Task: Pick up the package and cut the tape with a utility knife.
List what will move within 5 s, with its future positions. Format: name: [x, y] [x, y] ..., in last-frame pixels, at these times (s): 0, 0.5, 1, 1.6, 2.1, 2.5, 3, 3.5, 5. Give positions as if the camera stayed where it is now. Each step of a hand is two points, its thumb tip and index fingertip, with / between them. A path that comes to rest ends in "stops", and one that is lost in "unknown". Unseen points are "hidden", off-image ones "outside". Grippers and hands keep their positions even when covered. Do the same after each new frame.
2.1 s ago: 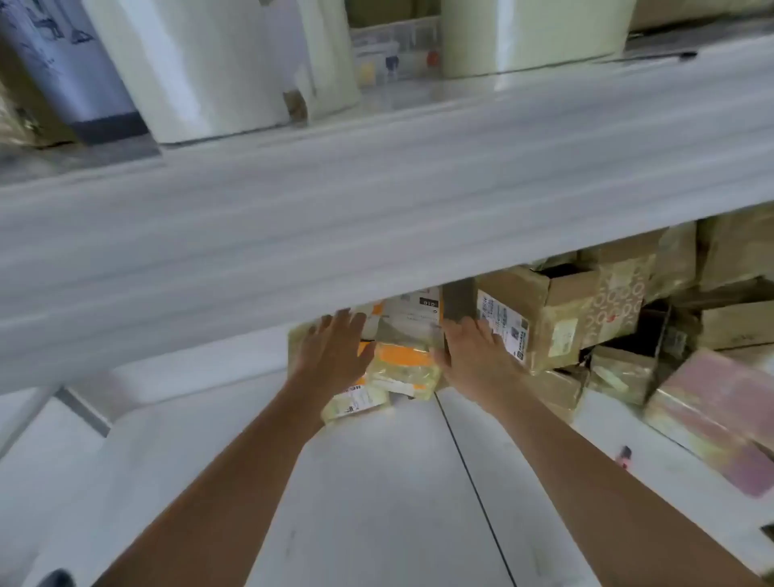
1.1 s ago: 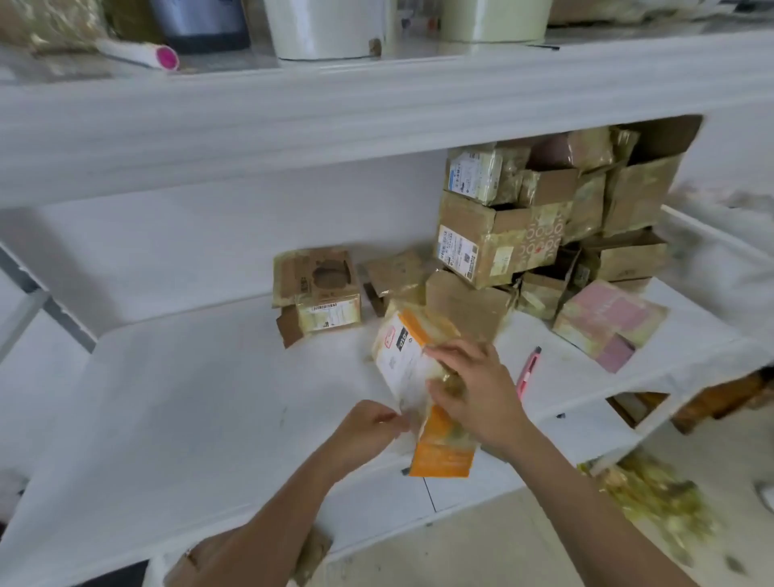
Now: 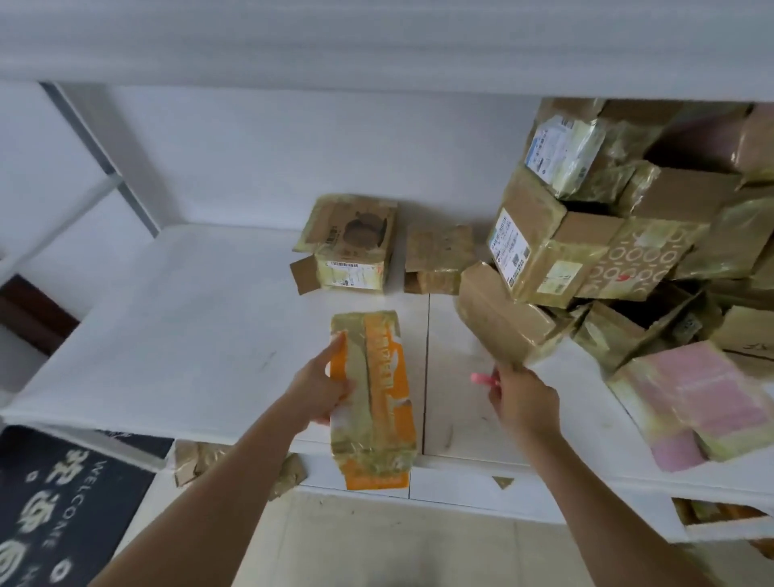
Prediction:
orange and white taped cardboard box: [373, 397] [373, 396] [369, 395] [368, 392] [368, 395] [367, 395] [370, 396] [386, 399] [378, 380]
pink utility knife: [486, 380] [410, 331] [398, 347] [399, 348] [393, 355] [401, 377] [426, 485] [463, 451] [490, 415]
left hand: [348, 376]/[344, 333] [350, 379]/[342, 334] [351, 383]/[341, 333] [350, 384]/[342, 333] [349, 384]/[341, 334] [347, 383]/[340, 334] [345, 382]/[339, 334] [361, 379]/[343, 333] [399, 408]/[403, 349]
right hand: [496, 377]/[500, 380] [380, 320]/[384, 320] [369, 332]/[366, 329] [366, 334]/[369, 332] [362, 342]/[364, 349] [365, 364]/[366, 377] [385, 463]/[381, 477] [445, 426]/[449, 434] [469, 380]/[469, 387]

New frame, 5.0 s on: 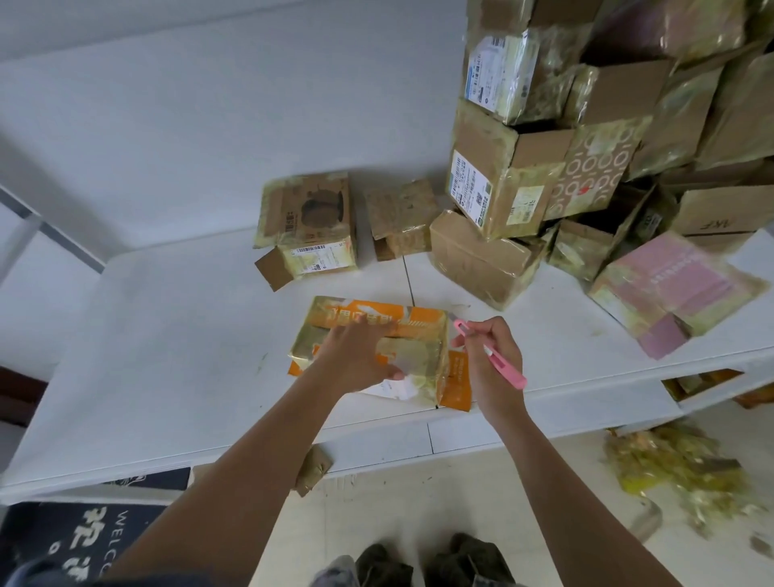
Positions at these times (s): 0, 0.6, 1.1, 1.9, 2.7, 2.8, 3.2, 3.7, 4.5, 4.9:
orange and white taped cardboard box: [377, 351] [375, 351] [371, 352] [380, 351] [349, 335] [341, 337] stops
pink utility knife: [491, 355] [483, 363] [478, 393] [464, 321] [504, 366] [495, 353] [454, 323] [441, 318] [442, 342] [445, 364]
left hand: [404, 372]/[393, 316] [403, 375]/[392, 318] [403, 378]/[393, 321] [356, 348]/[309, 330] [360, 357]/[397, 308] [357, 355]/[385, 314] [352, 349]/[375, 314] stops
right hand: [464, 327]/[467, 333] [464, 339]/[465, 351] [458, 365]/[463, 380] [448, 302]/[446, 307] [485, 340]/[484, 343] [473, 327]/[472, 333] [428, 303]/[428, 310] [417, 301]/[417, 309] [421, 328]/[421, 337] [423, 348]/[423, 357]

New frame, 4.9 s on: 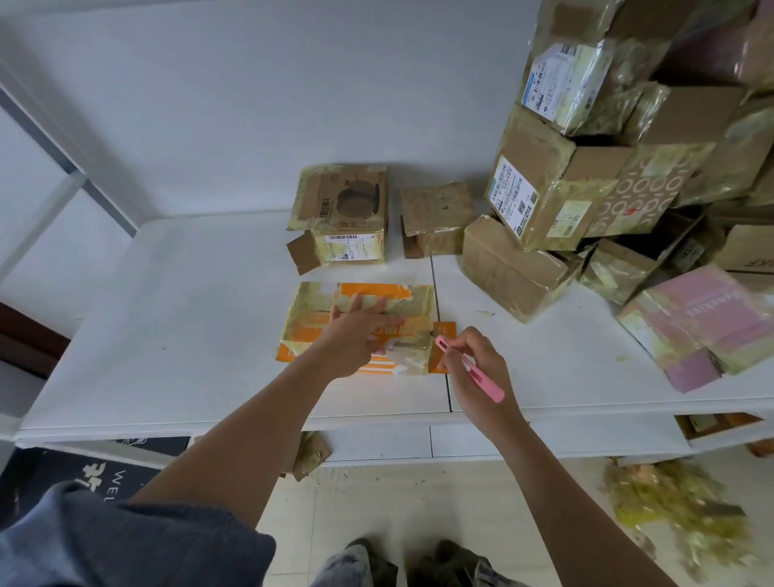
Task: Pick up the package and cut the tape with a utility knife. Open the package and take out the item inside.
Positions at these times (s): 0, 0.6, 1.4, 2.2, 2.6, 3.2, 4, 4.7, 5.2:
orange and white taped cardboard box: [362, 328] [355, 330] [266, 351] [242, 344] [253, 335] [254, 342] [195, 300] [177, 322] [193, 325]
pink utility knife: [470, 369] [512, 366] [504, 357] stops
left hand: [370, 343]/[401, 310] [346, 351]/[389, 321] [265, 343]/[271, 329] [242, 338]/[219, 296] [239, 339]/[216, 300] [271, 317]/[221, 292] [176, 339]/[178, 301] [157, 360]/[149, 342] [135, 326]/[144, 323]
right hand: [450, 350]/[449, 359] [516, 368]/[526, 341] [301, 354]/[302, 332] [256, 330]/[284, 300] [307, 302]/[304, 304] [295, 349]/[313, 318] [261, 295]/[309, 258] [265, 328]/[262, 280] [283, 316]/[257, 278]

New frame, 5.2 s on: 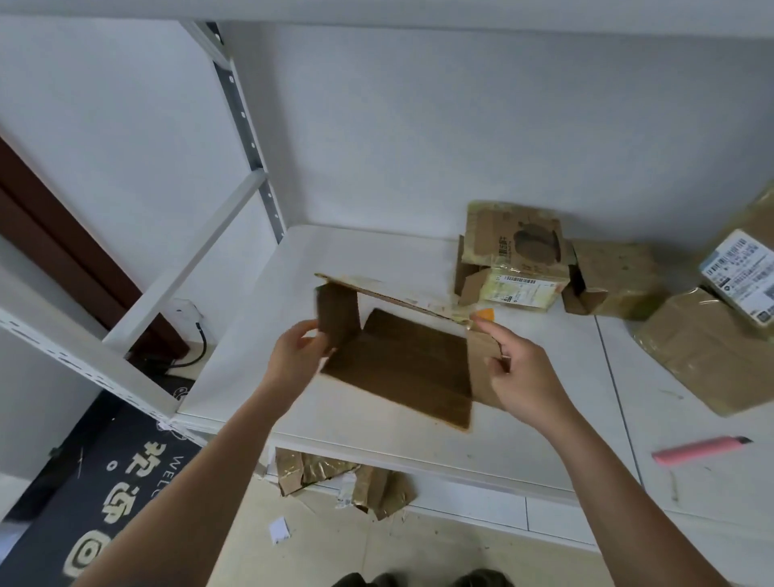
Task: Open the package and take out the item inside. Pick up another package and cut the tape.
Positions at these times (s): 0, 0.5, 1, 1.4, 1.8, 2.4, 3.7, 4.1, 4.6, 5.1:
orange and white taped cardboard box: [403, 351] [391, 380] [394, 382] [302, 355] [289, 344] [283, 355] [279, 343] stops
brown cardboard box with a dark round print: [514, 255] [514, 255] [514, 255] [514, 255] [514, 255] [514, 255] [514, 255] [510, 279] [526, 314] [518, 336]
left hand: [324, 335]/[326, 332] [342, 392]/[344, 376] [345, 391]/[334, 373] [264, 375]/[237, 375] [278, 393]/[237, 386] [288, 391]/[264, 352] [445, 276]/[444, 262] [472, 288]/[461, 263] [457, 313]/[451, 309] [514, 296]/[479, 257]
right hand: [489, 359]/[471, 314] [434, 407]/[423, 394] [469, 397]/[474, 378] [380, 346]/[383, 317] [318, 377]/[325, 333] [304, 342]/[305, 310] [554, 294]/[558, 261] [546, 285]/[549, 281] [542, 321]/[560, 282] [669, 410]/[665, 381]

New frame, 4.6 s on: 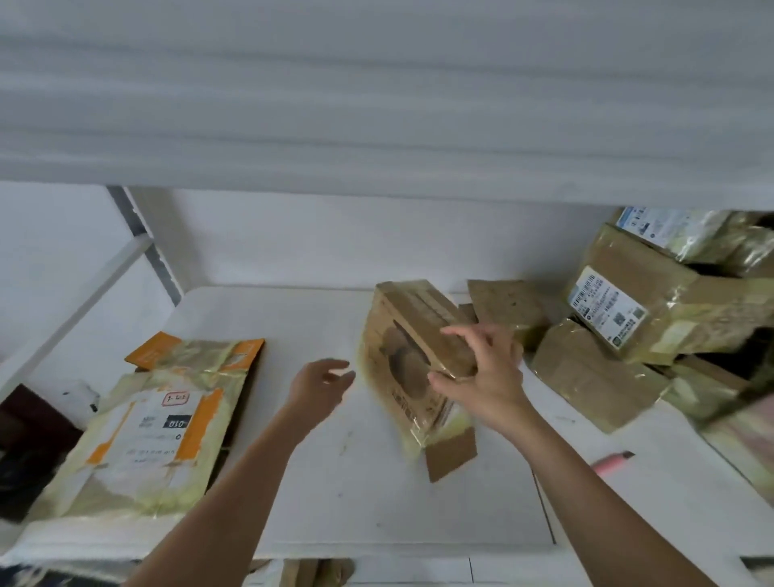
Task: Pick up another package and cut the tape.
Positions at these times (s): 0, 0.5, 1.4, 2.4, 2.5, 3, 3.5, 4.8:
pink utility knife: [608, 464] [591, 481] [387, 345] [391, 369] [396, 380] [486, 473] [537, 472] [499, 524]
brown cardboard box with a dark round print: [417, 366] [417, 387] [396, 421] [398, 420] [399, 419] [399, 422] [405, 427] [395, 424]
left hand: [353, 372]/[350, 366] [402, 350]/[368, 313] [366, 394]/[335, 349] [368, 381]/[344, 344] [368, 381]/[344, 344] [372, 382]/[345, 344] [375, 393]/[372, 342] [421, 449]/[408, 371]
right hand: [426, 374]/[438, 334] [559, 442]/[554, 412] [373, 336]/[374, 343] [381, 356]/[386, 366] [386, 367]/[391, 378] [456, 448]/[461, 467] [525, 433]/[516, 430] [470, 470]/[467, 481]

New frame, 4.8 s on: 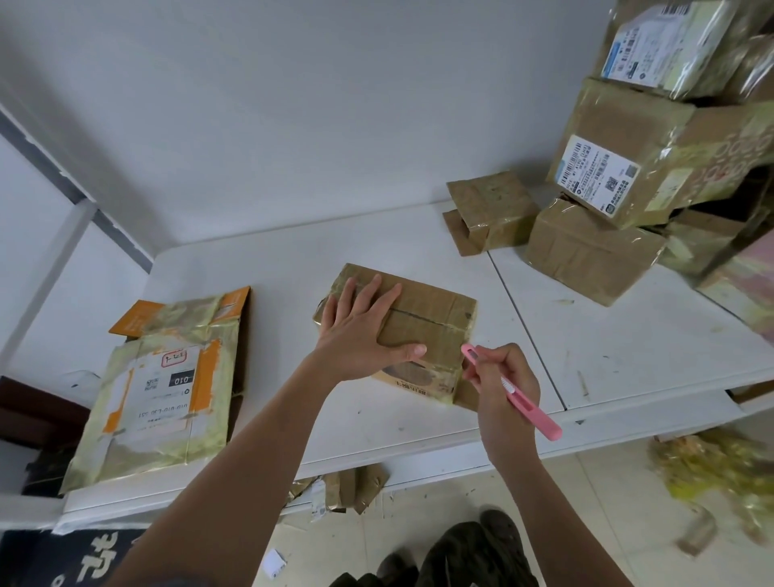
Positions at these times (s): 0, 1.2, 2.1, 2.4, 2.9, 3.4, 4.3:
pink utility knife: [512, 392] [483, 360] [532, 323] [503, 308] [498, 305] [493, 298] [518, 319]
brown cardboard box with a dark round print: [397, 333] [391, 341] [385, 350] stops
left hand: [425, 347]/[400, 281] [371, 305]/[325, 305] [429, 349]/[424, 307] [426, 343]/[421, 303] [422, 344]/[419, 303] [422, 342]/[418, 301] [424, 348]/[422, 307]
right hand: [477, 357]/[476, 366] [468, 322]/[468, 321] [500, 296]/[499, 297] [471, 289]/[470, 292] [465, 288]/[460, 290] [458, 284]/[459, 288] [474, 308]/[476, 316]

